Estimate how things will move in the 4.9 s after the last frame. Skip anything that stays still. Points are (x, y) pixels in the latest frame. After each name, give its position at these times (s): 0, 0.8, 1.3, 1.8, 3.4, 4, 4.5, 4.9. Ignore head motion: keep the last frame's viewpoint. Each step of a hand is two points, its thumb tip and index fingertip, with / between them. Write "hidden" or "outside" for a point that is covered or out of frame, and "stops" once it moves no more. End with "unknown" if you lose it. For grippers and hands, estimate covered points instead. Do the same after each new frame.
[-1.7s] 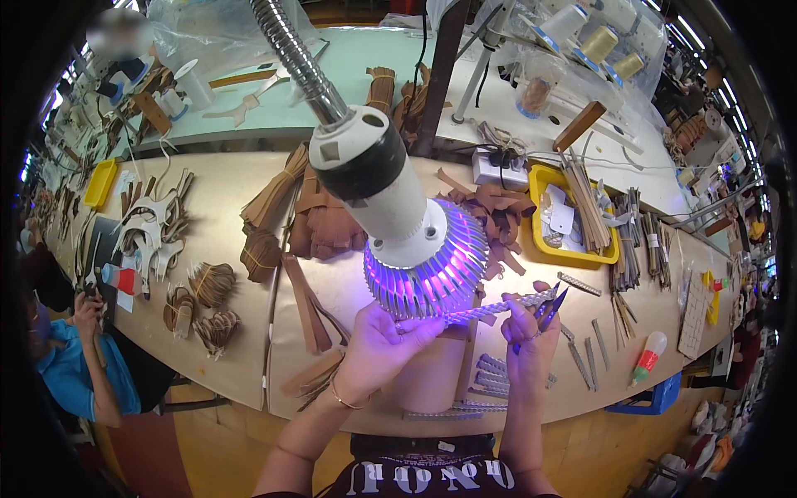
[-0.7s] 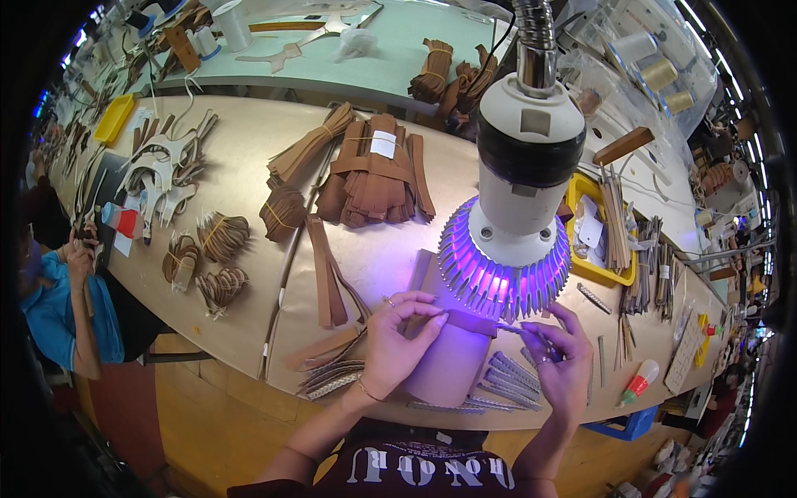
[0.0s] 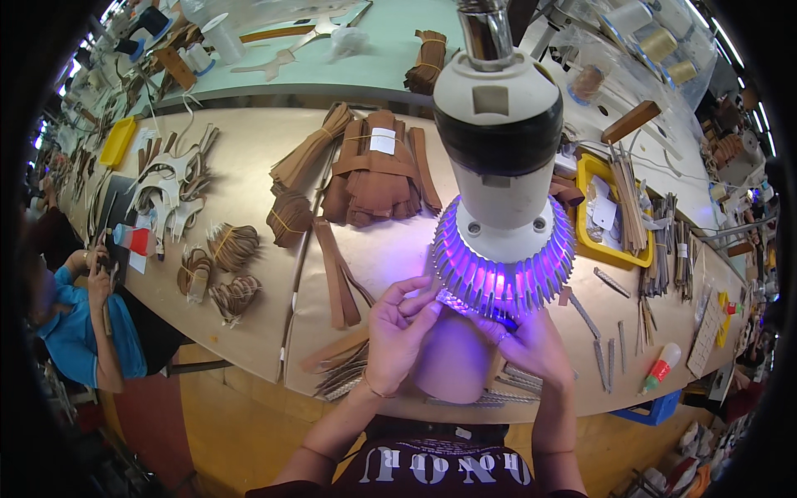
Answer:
black thread snips: (508, 324) hidden hidden hidden (525, 315) (517, 295) (536, 308) (534, 309)
silver braided strip: (458, 305) (464, 312) hidden hidden (481, 315) (472, 300) (490, 310) (490, 311)
left hand: (435, 307)/(427, 276) (431, 306)/(426, 275) (424, 295)/(419, 265) (431, 285)/(423, 274) (460, 321)/(444, 290) (454, 317)/(431, 277) (475, 373)/(464, 313) (479, 376)/(471, 313)
right hand: (477, 324)/(479, 309) (476, 314)/(480, 302) (472, 314)/(475, 279) (483, 313)/(480, 285) (506, 325)/(525, 310) (501, 311)/(521, 293) (513, 314)/(527, 292) (515, 314)/(524, 290)

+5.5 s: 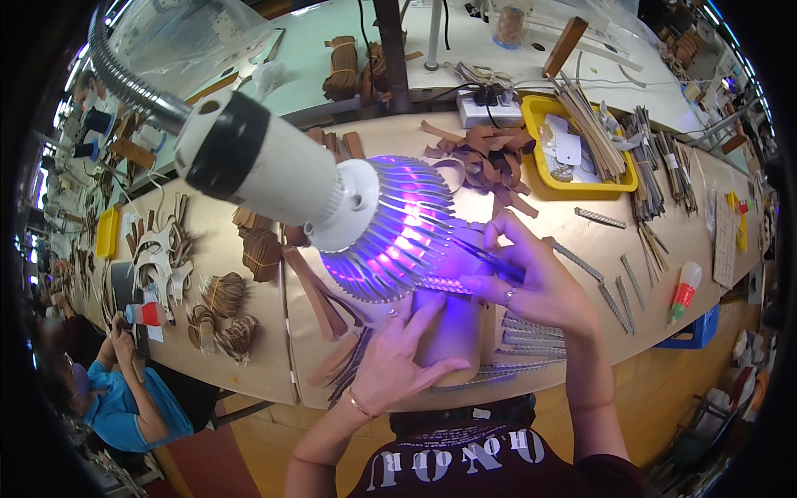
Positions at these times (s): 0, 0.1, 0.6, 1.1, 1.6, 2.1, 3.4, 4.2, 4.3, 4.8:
black thread snips: (492, 259) (505, 266) (507, 277) (501, 280) (504, 274) (510, 272) (486, 293) (549, 263) (543, 267) (512, 287)
silver braided strip: (438, 284) (443, 285) (445, 289) (443, 291) (445, 289) (446, 286) (434, 290) (461, 291) (453, 275) (495, 274)
brown backing strip: hidden hidden (448, 282) (448, 282) (448, 282) (448, 282) (448, 282) (461, 279) (453, 263) (494, 271)
left hand: (465, 365)/(440, 294) (464, 367)/(439, 295) (461, 366)/(435, 295) (456, 367)/(432, 297) (456, 363)/(443, 300) (465, 365)/(445, 297) (465, 372)/(445, 301) (459, 309)/(457, 292) (456, 290)/(454, 276) (493, 281)/(491, 271)
right hand: (467, 287)/(487, 252) (478, 291)/(502, 258) (485, 299)/(507, 273) (479, 296)/(499, 277) (483, 291)/(503, 269) (485, 290)/(509, 264) (461, 293)/(481, 285) (512, 279)/(518, 254) (515, 285)/(508, 258) (521, 288)/(501, 292)

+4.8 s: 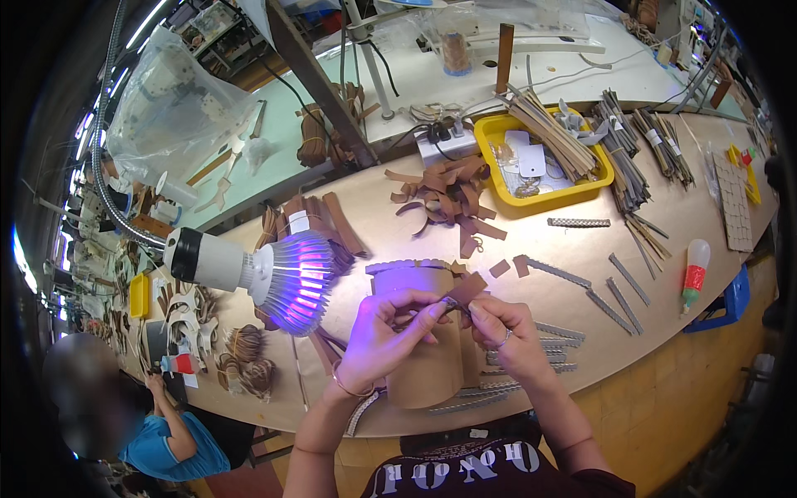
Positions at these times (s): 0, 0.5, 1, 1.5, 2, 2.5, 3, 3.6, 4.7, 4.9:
black thread snips: (466, 314) (470, 309) (478, 307) (514, 290) (525, 291) (485, 324) (464, 335) (500, 294) (483, 324) (468, 375)
silver braided strip: (445, 304) (456, 303) (463, 301) (387, 314) (350, 341) (403, 375) (438, 359) (458, 343) (418, 303) (375, 359)
brown backing strip: (451, 300) (459, 300) (465, 299) (381, 317) (343, 346) (391, 378) (429, 359) (447, 345) (412, 301) (371, 360)
left hand: (440, 311)/(444, 301) (454, 308)/(455, 299) (460, 304)/(461, 299) (390, 283)/(394, 256) (322, 324)/(315, 293) (379, 401)/(359, 346) (399, 393)/(403, 348) (395, 408)/(399, 337) (344, 324)/(346, 295) (322, 354)/(332, 331)
right hand: (472, 314)/(457, 319) (477, 307)/(462, 319) (487, 302)/(466, 320) (521, 267)/(505, 260) (529, 269)/(511, 265) (467, 343)/(463, 317) (438, 346)/(441, 348) (483, 301)/(480, 304) (460, 322)/(465, 328) (439, 374)/(450, 366)

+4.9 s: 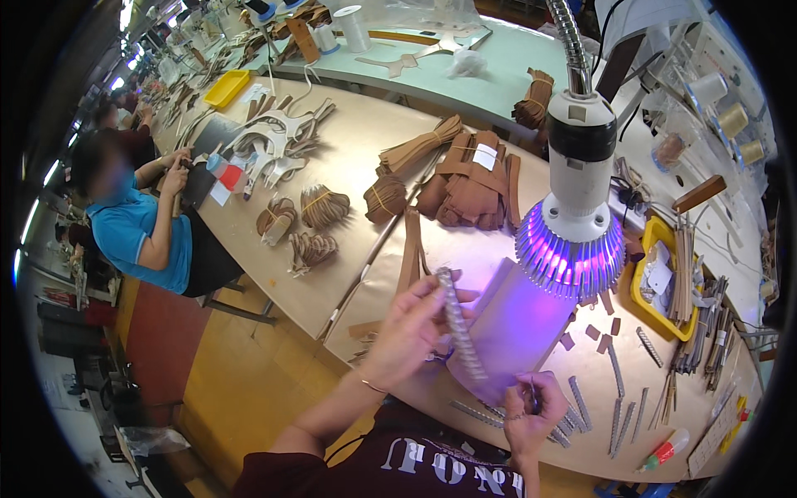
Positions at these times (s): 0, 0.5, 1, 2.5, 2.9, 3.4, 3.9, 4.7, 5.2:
black thread snips: (533, 398) (590, 379) (589, 379) hidden hidden hidden (641, 373) (594, 371) (605, 372)
silver braided strip: (460, 326) (401, 336) (401, 336) (401, 336) hidden hidden hidden hidden hidden
brown backing strip: (462, 326) (398, 332) (398, 332) hidden hidden hidden hidden hidden hidden
brown leather strip: hidden (411, 258) (416, 258) (462, 232) (487, 258) (528, 304) (580, 367) (534, 327) (551, 325)
brown leather strip: hidden (412, 262) (416, 262) (465, 231) (491, 257) (533, 303) (585, 365) (544, 331) (559, 335)
brown leather strip: hidden hidden (416, 264) (431, 253) (432, 254) stops
left hand: (438, 290)/(458, 276) (396, 267)/(387, 253) (412, 288)/(405, 271) (416, 266)/(411, 234) (386, 264)/(382, 234) (465, 267)/(473, 232) (559, 362)/(566, 364) (491, 313)/(503, 298) (495, 311)/(500, 278)
right hand: (511, 381)/(523, 381) (580, 364)/(577, 374) (579, 361)/(575, 371) (500, 212)/(507, 218) (618, 221)/(620, 227) (613, 298)/(617, 277) (604, 375)/(613, 354) (567, 365)/(577, 349) (580, 366)/(580, 363)

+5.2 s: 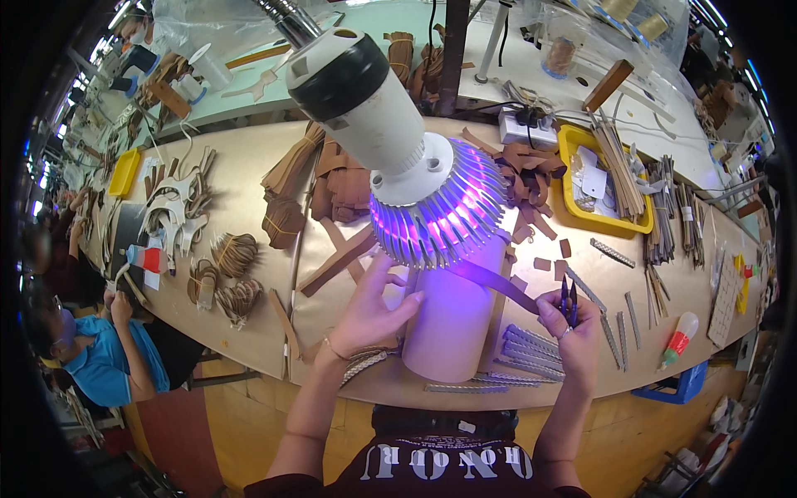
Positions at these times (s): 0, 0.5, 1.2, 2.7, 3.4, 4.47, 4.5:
black thread snips: (568, 303) (564, 313) (535, 310) (593, 281) (514, 353) (533, 322) (530, 317)
brown leather strip: (488, 279) (476, 285) (458, 293) stops
brown leather strip: (501, 285) (488, 291) (469, 300) (508, 303) (459, 349) (449, 325) (449, 321)
left hand: (423, 288)/(415, 254) (516, 343)/(539, 274) (448, 286)/(416, 246) (398, 291)/(396, 271) (427, 342)/(421, 329) (422, 318)/(411, 314) (421, 316)/(412, 312)
right hand: (538, 307)/(538, 303) (523, 338)/(555, 263) (505, 321)/(506, 317) (537, 282)/(537, 279) (469, 369)/(491, 352) (499, 324)/(516, 323) (499, 322)/(516, 320)

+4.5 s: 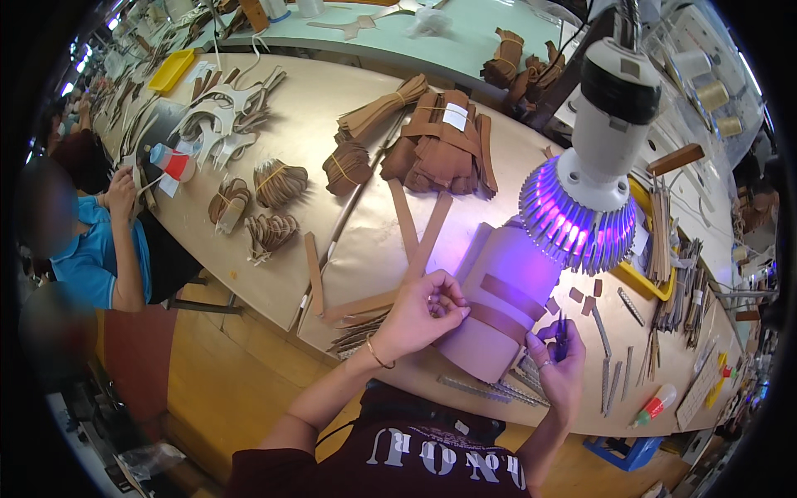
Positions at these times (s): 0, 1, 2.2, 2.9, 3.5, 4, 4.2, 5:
black thread snips: (560, 339) (587, 322) hidden (470, 167) (539, 244) (584, 305) (564, 288) (559, 286)
brown leather strip: (430, 233) (436, 207) (345, 173) (407, 193) (442, 298) (539, 306) (524, 277) (510, 289)
left hand: (463, 308)/(456, 302) (444, 210)/(439, 202) (243, 151)/(257, 118) (352, 186)/(367, 169) (387, 299)/(378, 281) (498, 298)/(506, 284) (497, 264)/(507, 241) (463, 262)/(480, 251)
right hand: (532, 336)/(546, 338) (562, 310)/(569, 316) (393, 183)/(395, 211) (427, 175)/(436, 176) (471, 222)/(441, 216) (561, 316)/(550, 313) (543, 293)/(542, 292) (533, 291)/(543, 293)

